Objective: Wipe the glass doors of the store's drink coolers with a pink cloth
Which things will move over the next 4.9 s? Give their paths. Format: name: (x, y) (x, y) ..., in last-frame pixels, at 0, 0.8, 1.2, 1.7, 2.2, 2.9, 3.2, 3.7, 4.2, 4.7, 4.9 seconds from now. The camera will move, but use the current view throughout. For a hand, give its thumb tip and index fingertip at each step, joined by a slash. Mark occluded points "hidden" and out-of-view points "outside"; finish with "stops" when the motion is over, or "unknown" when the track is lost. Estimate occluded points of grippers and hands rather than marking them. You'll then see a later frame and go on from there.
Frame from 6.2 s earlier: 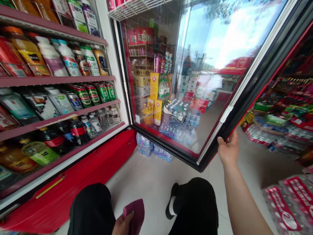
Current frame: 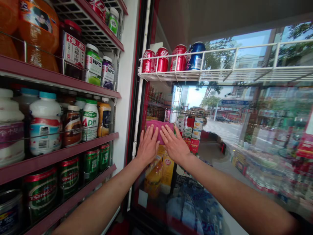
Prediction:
pink cloth: (159, 129) (150, 116) (169, 120) (190, 124) (156, 116) (164, 116) (186, 119) (214, 125) (185, 121) (207, 124) (228, 126)
left hand: (157, 140)/(157, 128) (151, 126)/(149, 112) (168, 131)/(166, 116) (188, 137)/(188, 119) (156, 126)/(154, 112) (166, 127)/(163, 112) (187, 130)/(184, 114) (214, 137)/(213, 119) (187, 133)/(184, 116) (209, 137)/(209, 118) (229, 140)/(228, 120)
right hand: (164, 144)/(159, 131) (151, 131)/(150, 116) (171, 136)/(169, 120) (193, 138)/(190, 124) (158, 127)/(155, 115) (167, 128)/(164, 115) (189, 133)/(186, 117) (215, 141)/(216, 123) (188, 134)/(186, 119) (213, 139)/(210, 123) (231, 143)/(230, 124)

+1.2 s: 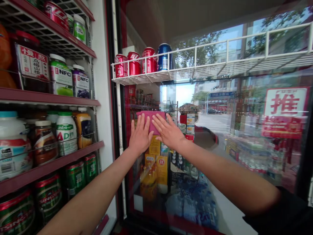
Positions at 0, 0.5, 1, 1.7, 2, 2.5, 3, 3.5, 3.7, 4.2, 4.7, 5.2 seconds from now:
pink cloth: (151, 121) (171, 122) (138, 119) (146, 118) (167, 118) (192, 120) (166, 120) (185, 120) (204, 119) (249, 124) (199, 122) (203, 122)
left hand: (152, 132)/(148, 118) (171, 134)/(168, 117) (139, 129)/(136, 115) (150, 129)/(145, 114) (169, 128)/(165, 113) (193, 132)/(190, 114) (169, 131)/(164, 116) (189, 132)/(186, 114) (207, 132)/(203, 114) (247, 139)/(248, 117) (201, 136)/(199, 118) (208, 136)/(205, 117)
right hand: (155, 136)/(150, 121) (175, 135)/(171, 122) (141, 130)/(137, 118) (151, 130)/(146, 116) (171, 131)/(166, 116) (196, 134)/(193, 118) (170, 133)/(166, 118) (193, 134)/(188, 118) (209, 134)/(205, 117) (249, 139)/(247, 121) (204, 136)/(200, 122) (210, 135)/(205, 120)

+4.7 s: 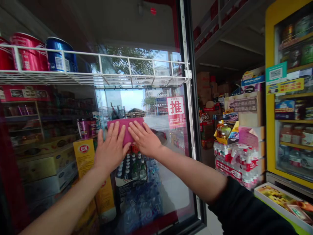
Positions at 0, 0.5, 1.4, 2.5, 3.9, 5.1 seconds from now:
pink cloth: (126, 129) (129, 129) (177, 120) (148, 140) (101, 153) (117, 149)
left hand: (129, 143)/(124, 126) (134, 141)/(129, 124) (179, 130)/(177, 116) (149, 154)/(147, 138) (100, 169)/(97, 150) (114, 164)/(111, 145)
right hand: (134, 142)/(128, 129) (138, 139)/(131, 126) (181, 130)/(179, 118) (153, 153)/(148, 140) (104, 173)/(98, 155) (120, 172)/(113, 151)

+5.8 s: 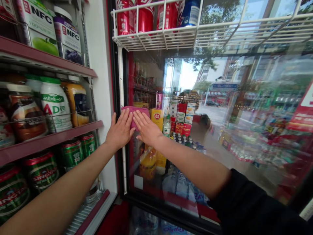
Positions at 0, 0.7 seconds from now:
pink cloth: (134, 117) (182, 139)
left hand: (134, 128)/(133, 113) (180, 151)/(180, 135)
right hand: (136, 136)/(133, 117) (182, 158)/(180, 140)

